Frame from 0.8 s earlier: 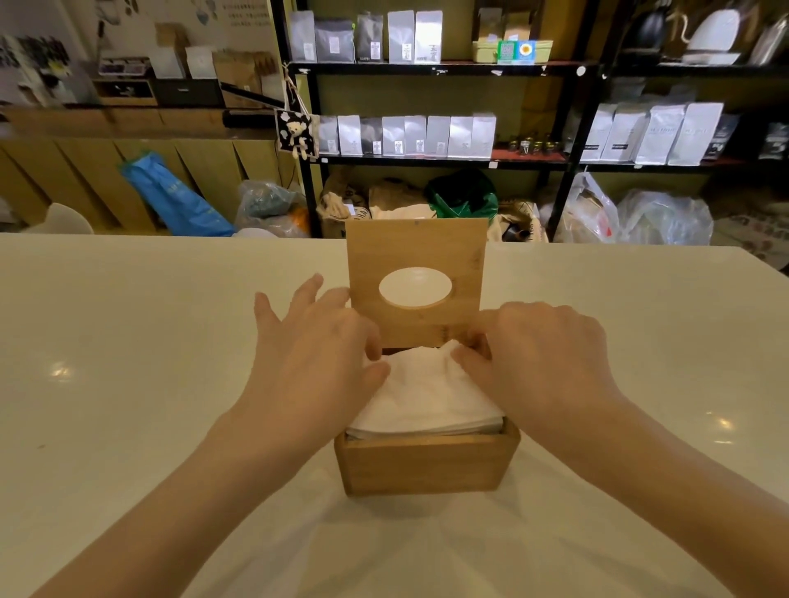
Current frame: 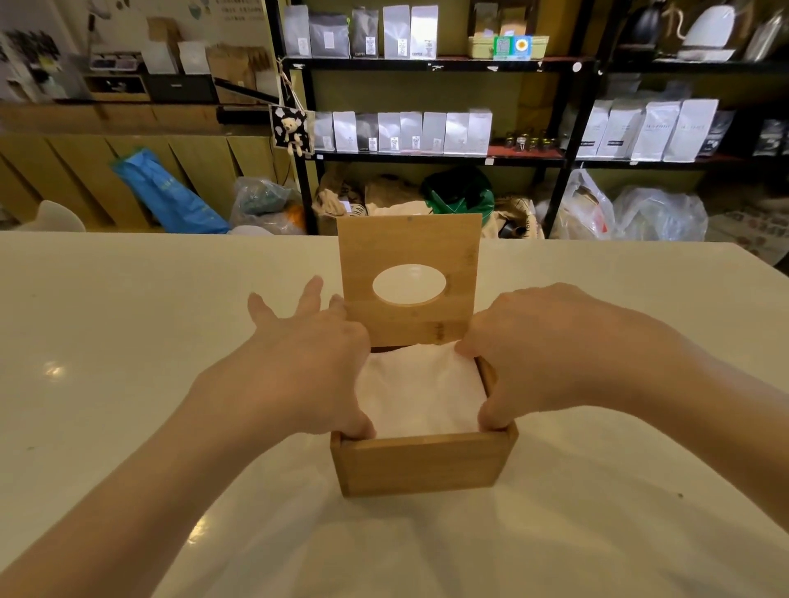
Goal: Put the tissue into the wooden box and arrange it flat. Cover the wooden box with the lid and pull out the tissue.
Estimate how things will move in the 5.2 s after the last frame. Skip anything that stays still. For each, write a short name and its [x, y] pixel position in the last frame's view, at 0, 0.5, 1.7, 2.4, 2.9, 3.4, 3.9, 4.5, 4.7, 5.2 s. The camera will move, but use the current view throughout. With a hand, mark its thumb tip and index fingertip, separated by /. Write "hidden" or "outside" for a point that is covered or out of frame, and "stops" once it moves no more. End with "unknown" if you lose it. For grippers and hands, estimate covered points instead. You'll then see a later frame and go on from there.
white tissues: [419, 392] [417, 394] [417, 394] [414, 390] [412, 374] [419, 397] stops
wooden lid with oval hole: [409, 281] [409, 281] [409, 281] [409, 281] [409, 281] [409, 281] [412, 283] [420, 334] [414, 370] [416, 384]
left hand: [374, 430]/[353, 376] [367, 430]/[353, 376] [343, 412]/[347, 391] [366, 400]/[362, 360] [453, 439]/[455, 366] [427, 405]/[446, 365] [414, 297]/[384, 195] [430, 496]/[388, 314] [413, 503]/[393, 392] [384, 393]/[390, 376]
right hand: [466, 418]/[468, 371] [467, 410]/[478, 374] [446, 421]/[425, 343] [446, 400]/[473, 375] [432, 458]/[391, 400] [450, 425]/[422, 396] [440, 288]/[439, 187] [480, 401]/[454, 317] [474, 465]/[447, 393] [459, 393]/[438, 379]

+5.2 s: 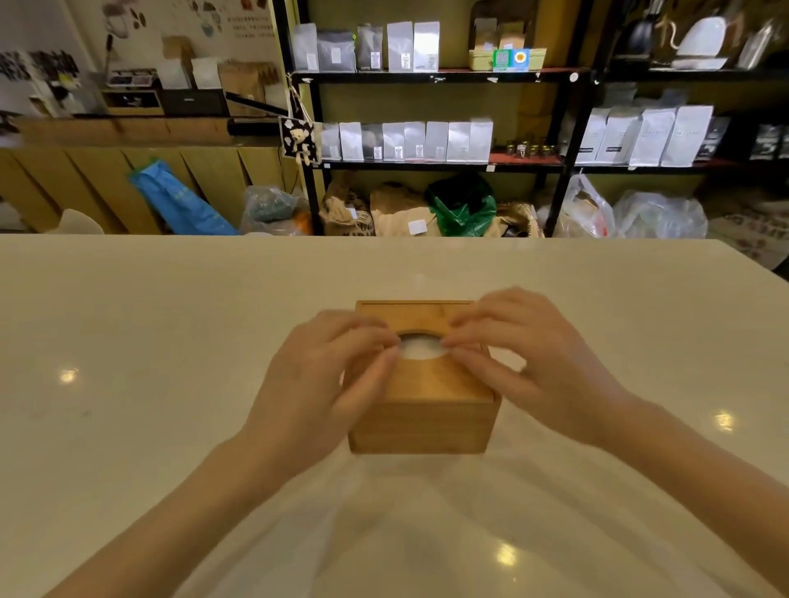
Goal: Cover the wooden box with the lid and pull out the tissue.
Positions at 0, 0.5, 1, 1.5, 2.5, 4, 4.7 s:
white tissues: [420, 349] [401, 345] [400, 347] [398, 345] [416, 339] [407, 321] [410, 309]
left hand: [393, 348]/[398, 341] [382, 352]/[394, 316] [373, 356]/[390, 317] [362, 356]/[379, 320] [356, 356]/[376, 321] [358, 273]/[369, 274] [396, 277]/[405, 254]
right hand: [455, 349]/[438, 344] [396, 350]/[393, 354] [389, 349]/[404, 360] [386, 352]/[418, 362] [409, 322]/[417, 326] [426, 302]/[415, 299] [420, 317]/[396, 284]

